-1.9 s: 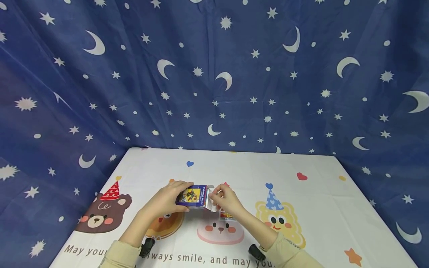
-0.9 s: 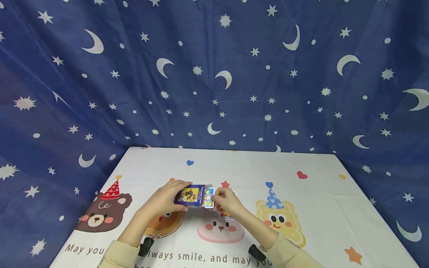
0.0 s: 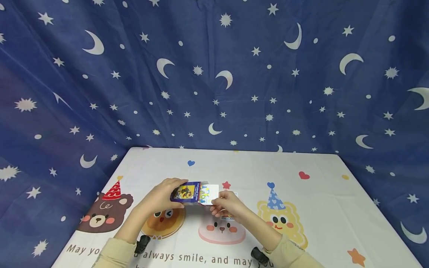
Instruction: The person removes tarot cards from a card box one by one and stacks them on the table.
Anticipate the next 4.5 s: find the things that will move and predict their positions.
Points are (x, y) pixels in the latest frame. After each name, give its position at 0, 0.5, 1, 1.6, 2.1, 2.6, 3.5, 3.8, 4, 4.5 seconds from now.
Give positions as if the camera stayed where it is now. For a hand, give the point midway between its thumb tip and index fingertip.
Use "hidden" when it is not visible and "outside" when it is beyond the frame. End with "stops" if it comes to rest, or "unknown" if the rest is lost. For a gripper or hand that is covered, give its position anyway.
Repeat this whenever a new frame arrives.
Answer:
purple tarot card box: (186, 192) (183, 193) (180, 194) stops
blue tarot card with dark figure and cups: (208, 194) (211, 194) (215, 201) (225, 204) (226, 201) (230, 203) stops
right hand: (210, 203) (217, 201) (227, 200) (229, 194) (231, 195) (236, 197) stops

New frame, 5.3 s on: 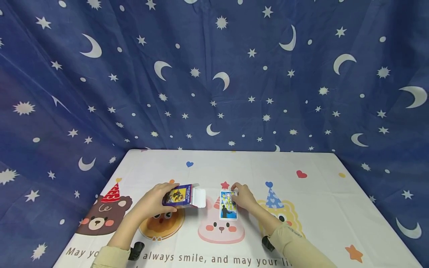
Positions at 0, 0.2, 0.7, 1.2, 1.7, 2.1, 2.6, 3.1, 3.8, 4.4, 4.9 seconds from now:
purple tarot card box: (178, 196) (178, 196) (178, 196) (178, 196) (178, 196) (180, 197) (180, 198) (184, 198) (185, 201) (189, 200) (191, 200)
right hand: (231, 194) (229, 194) (227, 196) (226, 196) (229, 194) (229, 195) (231, 189) (225, 194) (209, 203) (205, 201) (206, 202)

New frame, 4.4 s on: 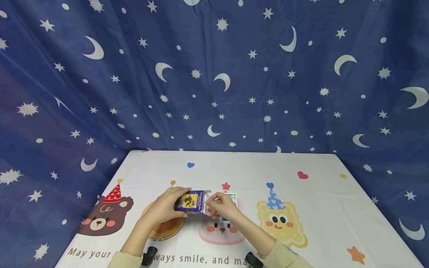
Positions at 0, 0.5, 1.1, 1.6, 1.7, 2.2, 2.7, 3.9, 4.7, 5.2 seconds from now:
purple tarot card box: (190, 201) (192, 201) (192, 202) (189, 202) (188, 202) (186, 200) hidden hidden (179, 200) (178, 201)
tarot card with yellow rainbow: hidden hidden (209, 203) (210, 203) (211, 203) (210, 200) (210, 197) (220, 197) (226, 197) (230, 200)
right hand: (206, 202) (206, 203) (208, 207) (213, 208) (213, 207) (215, 204) (216, 202) (228, 190) (234, 193) (236, 196)

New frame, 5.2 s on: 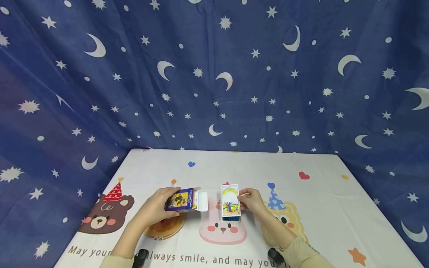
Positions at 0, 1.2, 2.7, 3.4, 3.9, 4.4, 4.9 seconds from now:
right hand: (237, 196) (237, 201) (237, 201) (239, 201) (241, 207) (239, 196) (237, 193)

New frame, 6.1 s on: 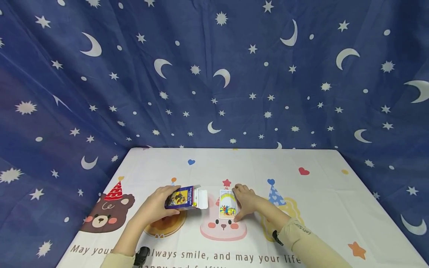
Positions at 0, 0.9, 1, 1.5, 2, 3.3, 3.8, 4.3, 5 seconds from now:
purple tarot card box: hidden (180, 198) (180, 198) (183, 195) (185, 195) (191, 195) stops
right hand: (232, 204) (231, 204) (231, 203) (234, 182) (237, 186) (216, 192) (214, 194) (211, 192) (210, 195)

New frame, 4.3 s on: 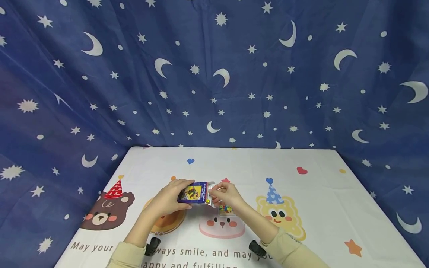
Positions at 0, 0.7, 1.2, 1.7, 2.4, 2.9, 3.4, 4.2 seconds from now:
purple tarot card box: (193, 193) (194, 193) (193, 193) (188, 194) (186, 193) (185, 194) stops
white tarot card with yellow coins: (209, 196) (210, 196) (211, 195) (213, 193) (215, 191) (215, 190) (218, 195) (224, 195)
left hand: (193, 194) (193, 194) (192, 194) (188, 195) (186, 194) (184, 194) stops
right hand: (210, 190) (209, 194) (213, 194) (219, 193) (224, 190) (227, 191) (228, 190) (231, 187)

